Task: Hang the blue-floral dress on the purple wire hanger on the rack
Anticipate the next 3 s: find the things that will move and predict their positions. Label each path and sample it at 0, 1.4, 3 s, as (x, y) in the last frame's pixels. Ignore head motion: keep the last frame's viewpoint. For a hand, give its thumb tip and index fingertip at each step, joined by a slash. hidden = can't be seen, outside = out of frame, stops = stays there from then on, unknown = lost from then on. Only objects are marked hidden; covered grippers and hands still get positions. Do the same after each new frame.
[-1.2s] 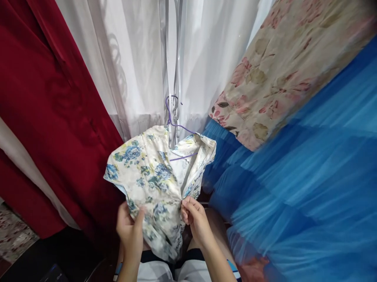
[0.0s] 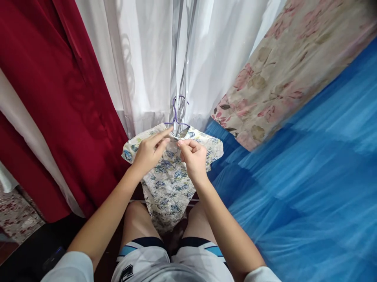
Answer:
blue-floral white dress: (170, 174) (202, 220) (180, 178)
left hand: (168, 143)/(172, 138) (193, 209)/(194, 212) (145, 137)/(148, 127)
right hand: (179, 141)/(180, 148) (202, 193)/(205, 201) (198, 138)/(194, 144)

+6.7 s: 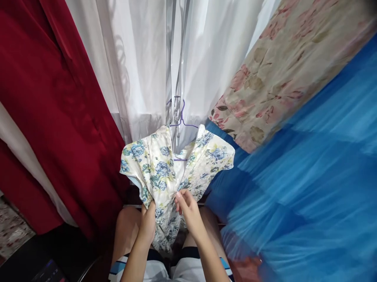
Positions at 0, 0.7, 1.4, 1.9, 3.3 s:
blue-floral white dress: (172, 176) (181, 177) (179, 178) (178, 162) (205, 239)
left hand: (155, 199)/(154, 189) (177, 203)/(179, 200) (178, 145)/(180, 138) (121, 138)/(126, 141) (165, 276)/(168, 255)
right hand: (178, 194)/(177, 200) (181, 194)/(178, 205) (184, 141)/(181, 150) (181, 162)/(180, 171) (242, 222)/(217, 186)

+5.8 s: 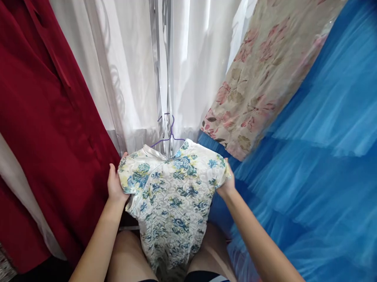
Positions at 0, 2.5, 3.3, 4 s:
blue-floral white dress: (174, 200) (164, 197) (165, 188) (164, 192)
right hand: (222, 156)/(206, 153) (179, 221)/(179, 219) (183, 222)/(188, 238) (176, 205)/(177, 215)

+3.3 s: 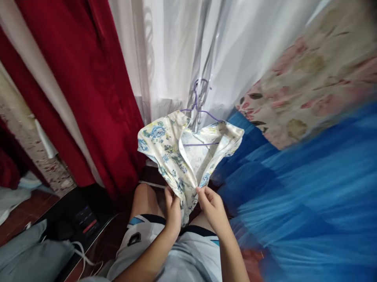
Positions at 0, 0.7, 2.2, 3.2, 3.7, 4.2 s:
blue-floral white dress: (186, 158) (184, 161) (190, 156) (211, 198) (184, 161) (188, 167)
right hand: (197, 189)/(200, 201) (195, 174)/(194, 182) (191, 160)/(195, 167) (234, 161)/(232, 165) (208, 120)/(211, 127) (209, 127)/(203, 130)

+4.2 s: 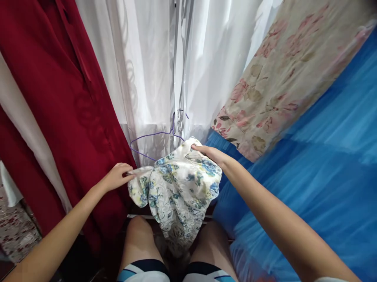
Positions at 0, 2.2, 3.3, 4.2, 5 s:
blue-floral white dress: (178, 192) (182, 185) hidden (179, 183) (177, 185)
purple wire hanger: (165, 139) (165, 139) hidden (190, 131) (184, 139)
left hand: (136, 175)/(132, 177) (137, 152)/(137, 156) unknown
right hand: (191, 149)/(187, 153) (229, 159)/(216, 161) (177, 231)/(171, 191) (213, 165)/(216, 144) (186, 212)/(181, 200)

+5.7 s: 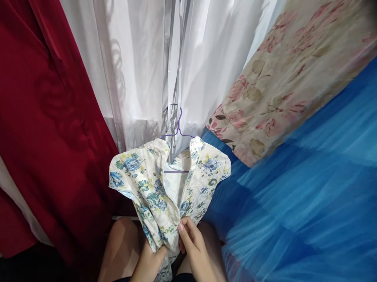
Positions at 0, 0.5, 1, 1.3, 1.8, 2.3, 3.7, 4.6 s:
blue-floral white dress: (168, 192) (175, 193) (179, 189) (173, 192) (171, 189) (173, 201) (195, 188) (188, 262)
left hand: (169, 246)/(167, 230) (163, 235)/(156, 221) (172, 229)/(173, 224) (180, 235)/(184, 238) (180, 246)/(187, 248) (179, 167)/(184, 158) (156, 186)/(158, 185) (186, 223)/(194, 214)
right hand: (181, 226)/(180, 238) (179, 232)/(181, 243) (172, 231)/(175, 245) (184, 224)/(184, 237) (186, 154)/(184, 158) (189, 169)/(191, 176) (192, 207)/(196, 217) (189, 236)/(184, 230)

